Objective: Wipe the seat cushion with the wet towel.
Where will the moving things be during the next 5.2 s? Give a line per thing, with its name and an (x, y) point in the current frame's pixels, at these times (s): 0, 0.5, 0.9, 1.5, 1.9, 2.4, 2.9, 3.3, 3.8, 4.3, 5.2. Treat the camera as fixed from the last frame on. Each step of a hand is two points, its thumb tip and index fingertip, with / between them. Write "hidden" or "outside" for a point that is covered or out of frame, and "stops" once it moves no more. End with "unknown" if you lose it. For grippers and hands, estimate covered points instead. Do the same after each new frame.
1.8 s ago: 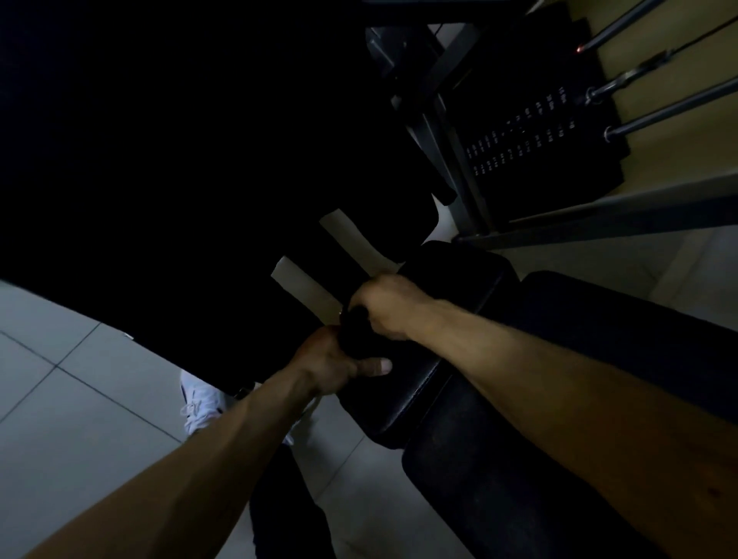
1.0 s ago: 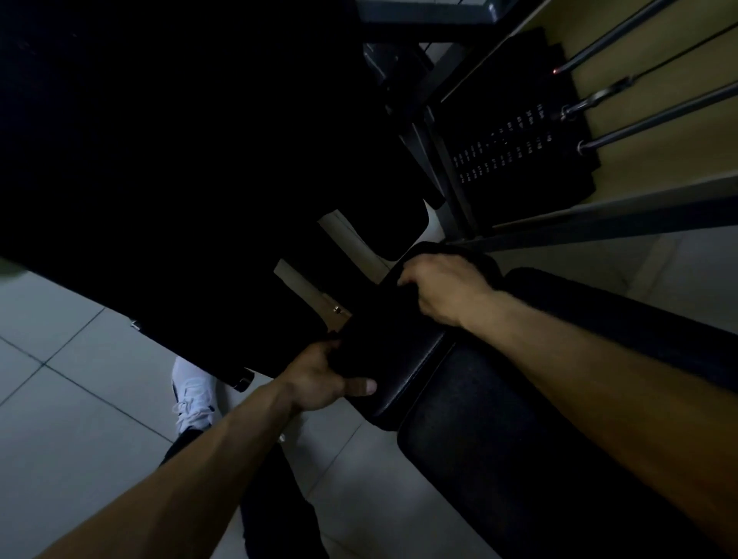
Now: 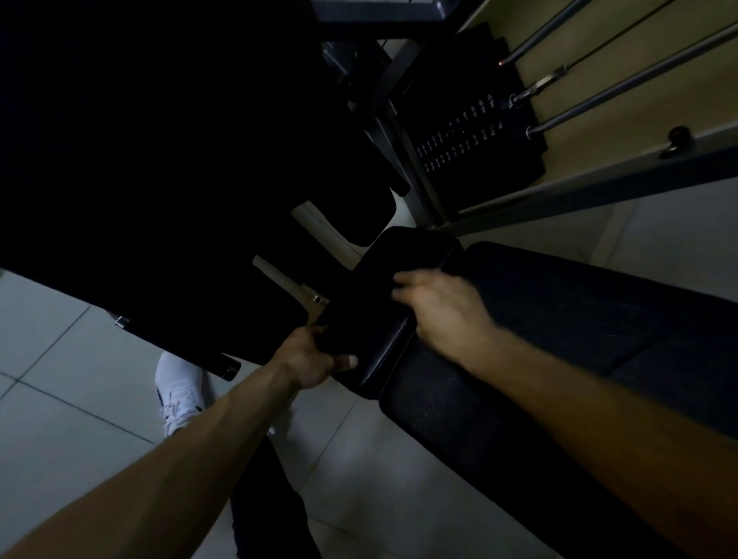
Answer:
dark towel: (404, 309) (464, 238) (431, 272) (370, 323) (331, 356) (317, 341) (308, 350) (321, 348) (334, 355) (346, 359) (367, 356)
left hand: (354, 364)/(334, 337) (387, 351)/(355, 318) (366, 348)/(352, 317) (326, 357)/(321, 348) (322, 358)/(325, 361) (322, 357)/(322, 351) (313, 375)/(317, 357) (309, 373)/(318, 360) (310, 366)/(321, 356) (318, 361)/(319, 339) (342, 352)/(357, 334)
right hand: (416, 306)/(384, 281) (478, 236)/(471, 231) (442, 291)/(434, 284) (386, 326)/(362, 299) (353, 359)/(326, 341) (333, 325)/(312, 322) (316, 339)/(292, 341) (333, 330)/(311, 335) (355, 346)/(328, 357) (380, 359)/(352, 373) (393, 358)/(371, 370)

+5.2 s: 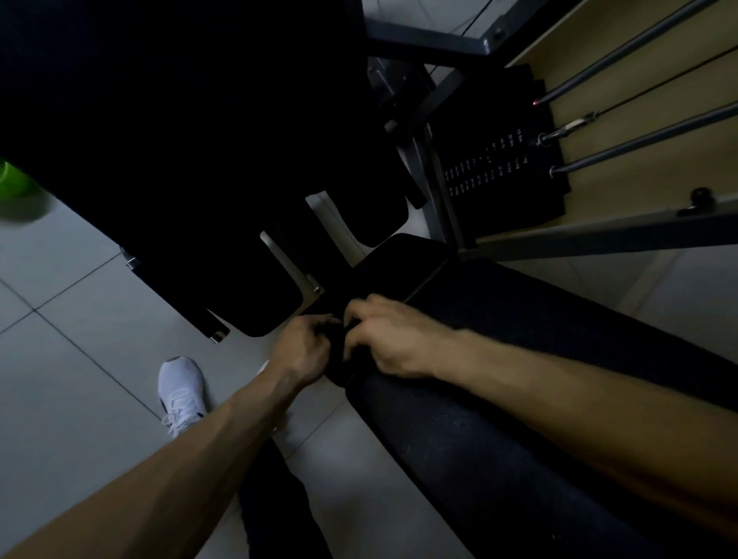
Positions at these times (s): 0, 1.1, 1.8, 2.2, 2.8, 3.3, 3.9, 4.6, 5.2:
dark towel: (344, 341) (449, 237) (365, 274) (272, 372) (300, 358) (300, 361) (318, 380) (319, 374) (345, 347)
left hand: (322, 335)/(342, 322) (424, 286)/(394, 269) (354, 260)/(374, 269) (268, 352)/(280, 360) (294, 346)/(303, 340) (300, 359)/(305, 347) (322, 385)/(323, 366) (272, 371)/(290, 348) (328, 340)/(351, 327)
right hand: (368, 348)/(344, 355) (450, 237)/(436, 236) (356, 267)/(360, 252) (339, 373)/(343, 313) (330, 373)/(338, 315) (329, 373)/(336, 316) (331, 371)/(338, 315) (324, 386)/(308, 358) (346, 367)/(342, 340)

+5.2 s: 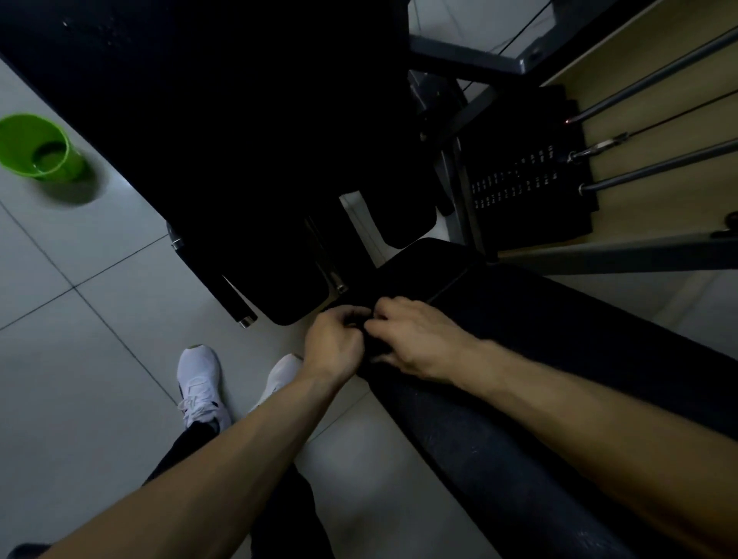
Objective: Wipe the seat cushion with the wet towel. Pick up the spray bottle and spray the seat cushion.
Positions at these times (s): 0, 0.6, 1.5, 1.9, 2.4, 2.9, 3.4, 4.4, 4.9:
dark towel: (371, 338) (491, 235) (363, 278) (441, 220) outside hidden hidden outside outside
clear spray bottle with white and red nozzle: hidden hidden hidden hidden hidden hidden hidden (383, 185) (307, 101)
left hand: (355, 330)/(378, 319) (386, 310)/(407, 304) (312, 321)/(322, 311) (313, 318)/(327, 310) unknown
right hand: (371, 357)/(368, 331) (483, 234)/(496, 231) (368, 282)/(369, 275) (444, 224)/(450, 214) outside unknown

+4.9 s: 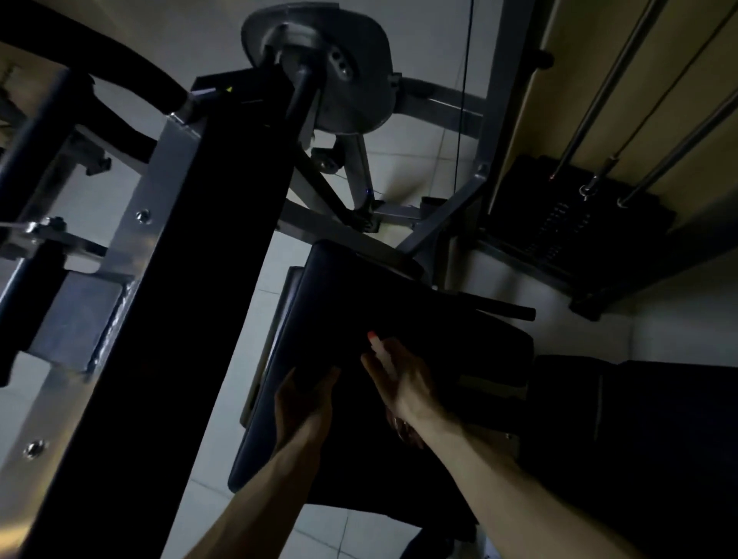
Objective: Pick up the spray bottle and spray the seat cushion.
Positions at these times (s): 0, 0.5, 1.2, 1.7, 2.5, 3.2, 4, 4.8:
dark towel: (309, 376) (314, 428) outside outside (411, 397) (145, 379) outside (392, 333)
clear spray bottle with white and red nozzle: (398, 398) (409, 446) outside outside (511, 453) (364, 362) (79, 249) (61, 317)
left hand: (335, 365)/(326, 363) (335, 413)/(327, 408) outside outside (435, 388)/(426, 381) (186, 378)/(184, 379) outside (391, 336)/(364, 324)
right hand: (364, 350)/(370, 351) (375, 421)/(384, 420) (388, 547)/(388, 511) outside (504, 401)/(506, 392) (284, 395)/(289, 354) outside (416, 332)/(424, 319)

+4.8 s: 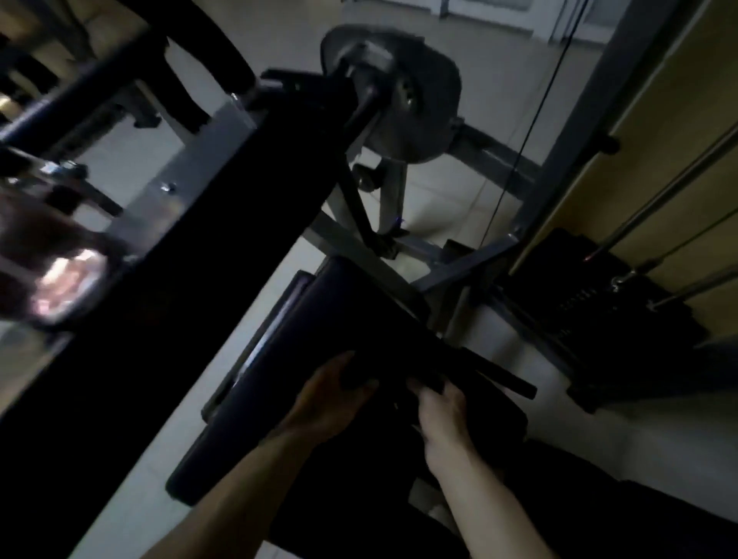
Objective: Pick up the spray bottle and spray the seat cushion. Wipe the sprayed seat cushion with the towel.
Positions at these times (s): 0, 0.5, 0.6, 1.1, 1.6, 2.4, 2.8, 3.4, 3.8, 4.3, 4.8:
dark towel: (386, 375) (384, 341) (379, 334) (367, 322) (308, 302) (335, 277) (367, 298) (375, 361) (387, 354) (400, 382) (432, 359)
left hand: (385, 380)/(360, 356) (350, 372)/(320, 309) (353, 371)/(320, 308) (340, 374)/(294, 316) (329, 371)/(293, 320) (326, 368)/(291, 322) (336, 380)/(291, 322) (359, 371)/(327, 329) (364, 374)/(327, 330) (378, 377)/(329, 331) (409, 411)/(386, 355)
right hand: (411, 380)/(423, 368) (364, 346)/(365, 320) (364, 331)/(362, 311) (355, 322)/(350, 302) (305, 307)/(300, 297) (330, 292)/(325, 274) (358, 305)/(356, 285) (366, 377)/(358, 352) (377, 364)/(370, 340) (389, 397)/(378, 367) (423, 371)/(419, 345)

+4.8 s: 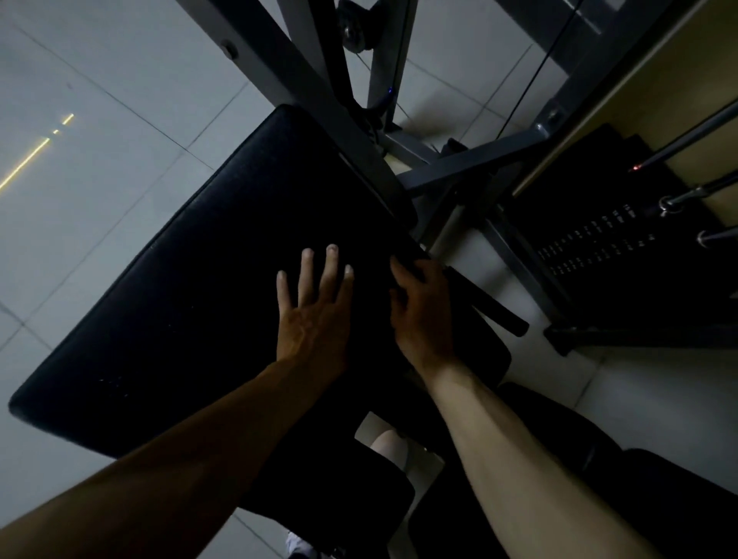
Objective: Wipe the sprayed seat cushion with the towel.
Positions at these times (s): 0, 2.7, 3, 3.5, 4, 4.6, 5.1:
dark towel: (408, 274) (408, 293) (314, 316) (287, 303) (250, 274) (239, 203) (214, 178)
left hand: (369, 336)/(346, 261) (301, 342)/(256, 253) (292, 318)/(256, 250) (255, 330)/(193, 244) (243, 331)/(182, 244) (235, 347)/(168, 264) (239, 347)/(153, 278)
right hand: (394, 288)/(394, 254) (398, 314)/(389, 281) (281, 319)/(300, 304) (272, 324)/(269, 283) (249, 296)/(228, 257) (243, 217)/(220, 202) (223, 188)/(201, 170)

